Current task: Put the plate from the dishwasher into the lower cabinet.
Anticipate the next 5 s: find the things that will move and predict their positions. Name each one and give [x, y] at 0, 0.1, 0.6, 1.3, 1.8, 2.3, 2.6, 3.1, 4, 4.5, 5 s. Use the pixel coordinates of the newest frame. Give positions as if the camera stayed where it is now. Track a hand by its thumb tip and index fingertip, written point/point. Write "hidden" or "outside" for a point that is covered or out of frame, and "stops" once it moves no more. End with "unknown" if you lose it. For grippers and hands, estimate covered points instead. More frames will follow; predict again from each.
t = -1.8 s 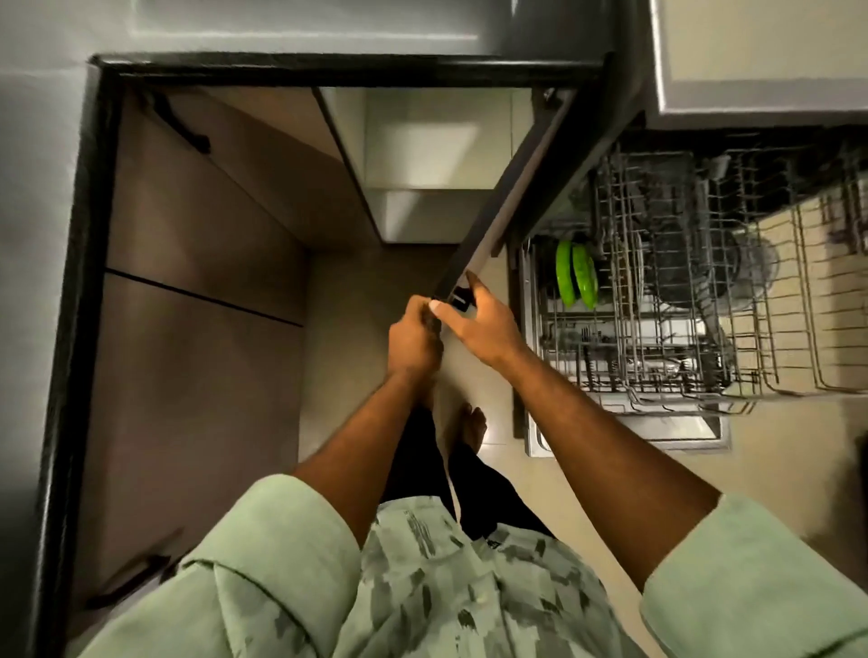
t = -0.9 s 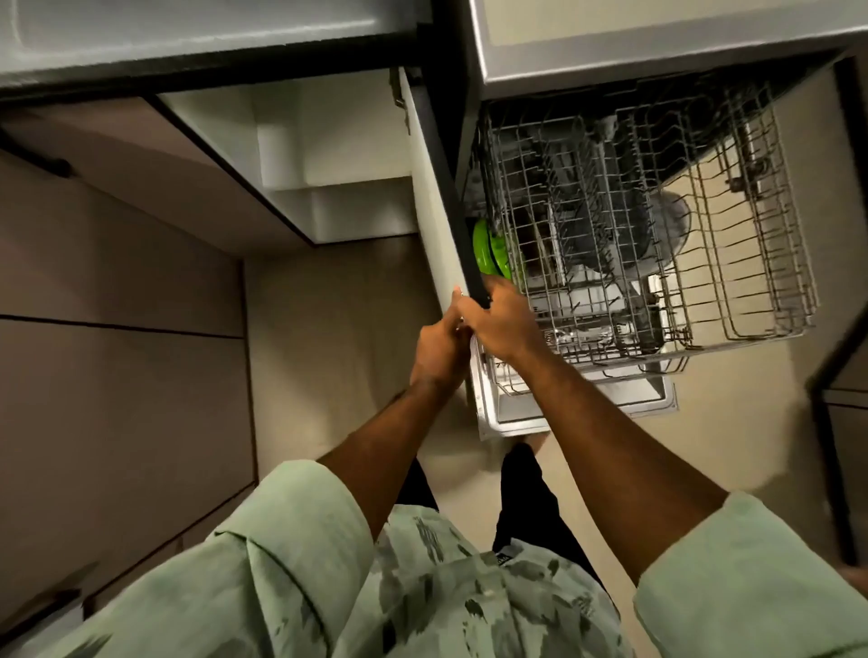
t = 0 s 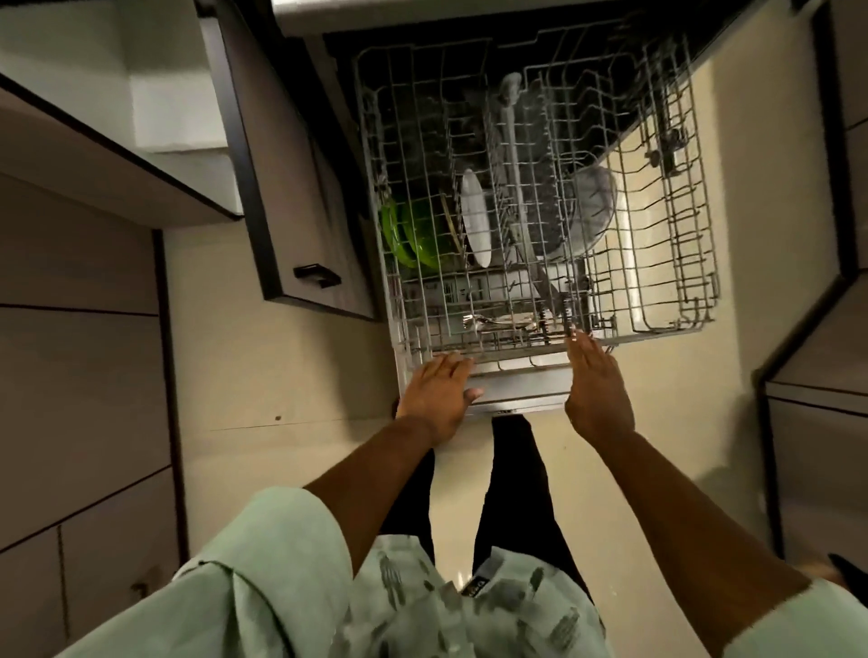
empty wire dishwasher rack: [536, 197] [534, 196] [527, 199] [519, 138] [509, 114] [495, 102] [493, 85] [494, 64] [508, 69] stops
tan speckled plate: [452, 228] [452, 228] [452, 228] [452, 228] [452, 228] [452, 228] [452, 228] [452, 228] [452, 219] [450, 225] [436, 264]
white plate: [475, 217] [475, 217] [475, 217] [475, 217] [475, 217] [475, 217] [475, 217] [475, 217] [473, 204] [486, 218] [503, 247]
left hand: [475, 384]/[470, 350] [462, 377]/[461, 344] [432, 376]/[463, 341] [428, 271]/[449, 245] [420, 209]/[439, 184] [407, 127]/[426, 111] [416, 95]/[421, 95] [435, 126]/[420, 86] [455, 230]/[450, 231] [454, 238]/[452, 242] [428, 281]/[427, 281]
right hand: [578, 393]/[576, 337] [582, 384]/[585, 336] [608, 361]/[576, 318] [592, 259]/[565, 216] [577, 190]/[557, 157] [565, 120]/[544, 78] [568, 89]/[543, 49] [567, 97]/[567, 40] [460, 233]/[477, 207] [491, 250]/[494, 235] [510, 291]/[517, 266]

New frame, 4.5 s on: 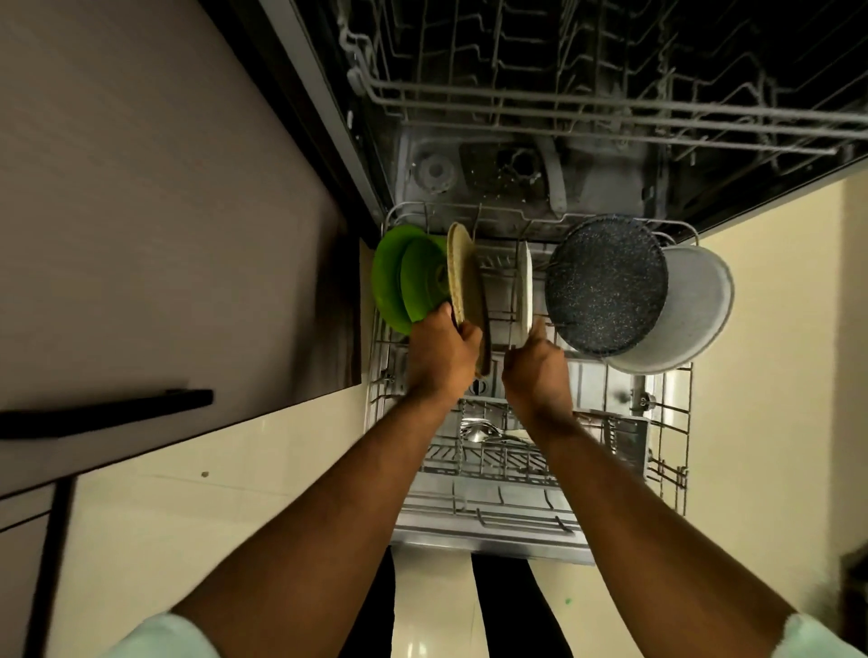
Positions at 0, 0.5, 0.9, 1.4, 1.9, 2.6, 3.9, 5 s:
tan speckled plate: [468, 292] [418, 378] [300, 558] outside outside outside outside outside
white plate: [523, 292] [545, 371] [494, 567] outside outside outside outside outside
left hand: [467, 320]/[463, 325] [389, 424]/[392, 415] [229, 644]/[254, 602] outside outside outside outside [156, 20]/outside
right hand: [521, 346]/[531, 323] [546, 466]/[565, 413] outside/[536, 626] outside outside outside [83, 83]/[103, 64] [206, 7]/outside

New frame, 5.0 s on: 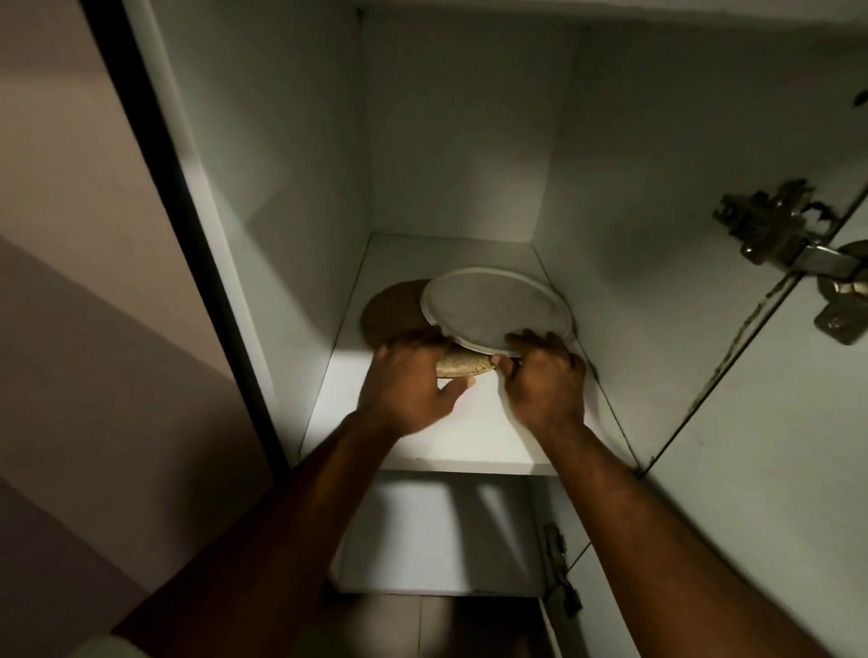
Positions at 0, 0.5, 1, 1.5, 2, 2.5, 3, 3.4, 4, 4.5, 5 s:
tan speckled plate: [414, 326] [405, 294] [405, 279] stops
white plate: [496, 311] [490, 291] [487, 279] [500, 287] stops
left hand: [466, 368]/[453, 349] [403, 336]/[406, 306] [404, 321]/[398, 285] [403, 348]/[400, 338] [445, 523]/[398, 425] unknown
right hand: [499, 358]/[508, 336] [499, 334]/[511, 335] [507, 317]/[516, 299] [488, 343]/[513, 314] [512, 557]/[556, 482] unknown

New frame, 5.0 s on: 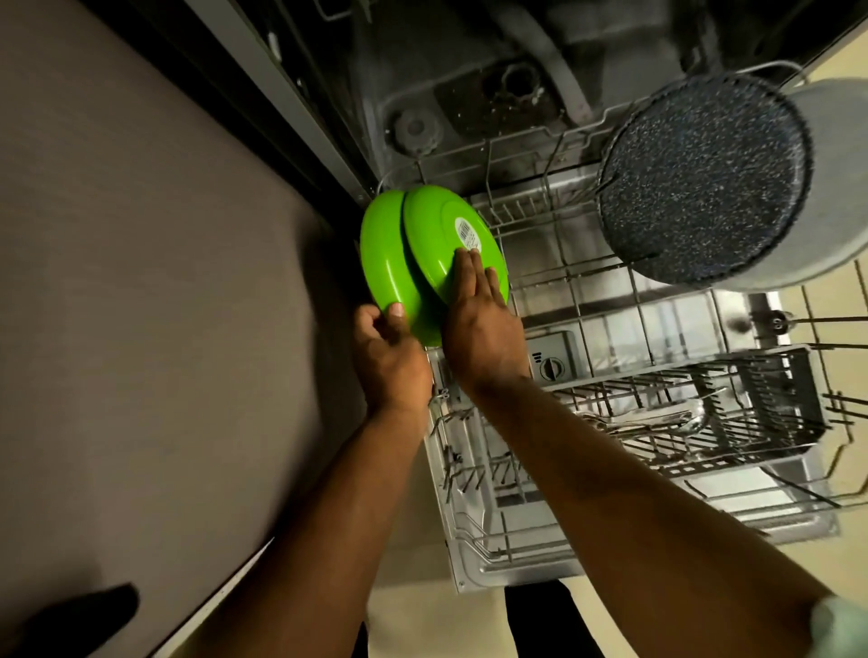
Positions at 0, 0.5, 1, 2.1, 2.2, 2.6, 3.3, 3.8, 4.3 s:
green plastic plate: [391, 266] [440, 416] outside outside outside outside outside outside outside
green plastic plate: [454, 250] [484, 378] outside outside outside outside outside outside outside
left hand: [394, 306]/[398, 316] [442, 441]/[445, 447] outside outside outside outside outside outside outside
right hand: [455, 298]/[469, 246] [527, 464]/[533, 394] outside outside outside [58, 116]/outside [118, 100]/[77, 16] [125, 105]/[78, 20] [92, 140]/[45, 44]

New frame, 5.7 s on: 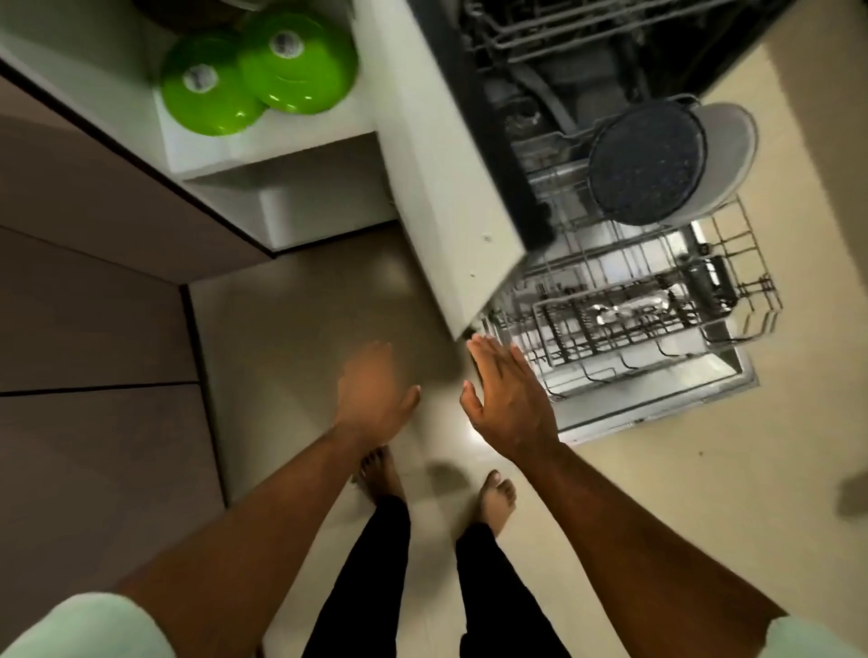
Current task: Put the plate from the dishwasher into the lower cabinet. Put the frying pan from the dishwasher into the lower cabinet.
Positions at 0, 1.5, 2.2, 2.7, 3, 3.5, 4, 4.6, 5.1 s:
dark speckled round pan: [647, 163] [719, 132] [730, 134] [783, 150] [772, 236] [626, 448] [371, 518] [245, 411] [287, 301]
light grey round plate: [719, 160] [785, 121] [809, 105] outside outside [759, 451] [490, 510] [339, 384] [338, 255]
left hand: [424, 387]/[391, 345] [676, 170]/[710, 125] [703, 141]/[703, 141] [729, 136]/[738, 132] [700, 219]/[694, 212] [552, 412]/[548, 414] [311, 500]/[315, 498] [209, 432]/[218, 426] [266, 336]/[275, 330]
right hand: [477, 384]/[482, 343] [739, 175]/[746, 169] [766, 157]/[758, 174] [837, 209]/[831, 226] [833, 296]/[827, 306] [735, 465]/[733, 481] [527, 501]/[532, 504] [394, 387]/[403, 390] [379, 273]/[386, 278]

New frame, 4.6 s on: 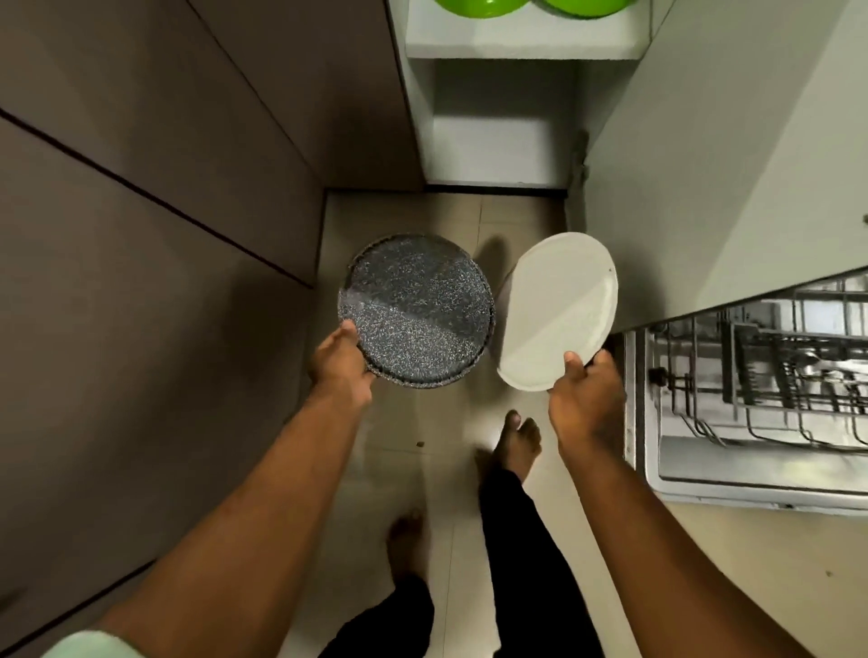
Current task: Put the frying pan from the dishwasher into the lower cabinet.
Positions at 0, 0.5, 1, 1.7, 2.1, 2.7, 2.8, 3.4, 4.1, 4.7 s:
dark speckled round pan: [416, 311] [450, 224] [480, 165] [474, 140] [472, 133] [470, 116] [469, 113] [473, 90] stops
light grey round plate: [556, 312] [534, 188] [551, 102] [518, 122] [516, 125] [514, 119] [513, 116] [516, 95] [519, 86] [519, 86]
left hand: [358, 323]/[363, 322] [409, 256]/[418, 254] [459, 185]/[460, 182] [448, 154]/[448, 151] [489, 165]/[452, 131] [481, 150]/[477, 142] [482, 149]/[477, 139] [481, 141]/[477, 120] [481, 144]/[476, 130] [482, 203]/[466, 181]
right hand: [583, 346]/[584, 354] [563, 225]/[565, 234] [569, 112]/[569, 113] [532, 131]/[532, 129] [515, 143]/[536, 152] [510, 160]/[518, 155] [510, 159]/[518, 153] [520, 137]/[530, 130] [515, 141]/[530, 126] [502, 208]/[517, 185]

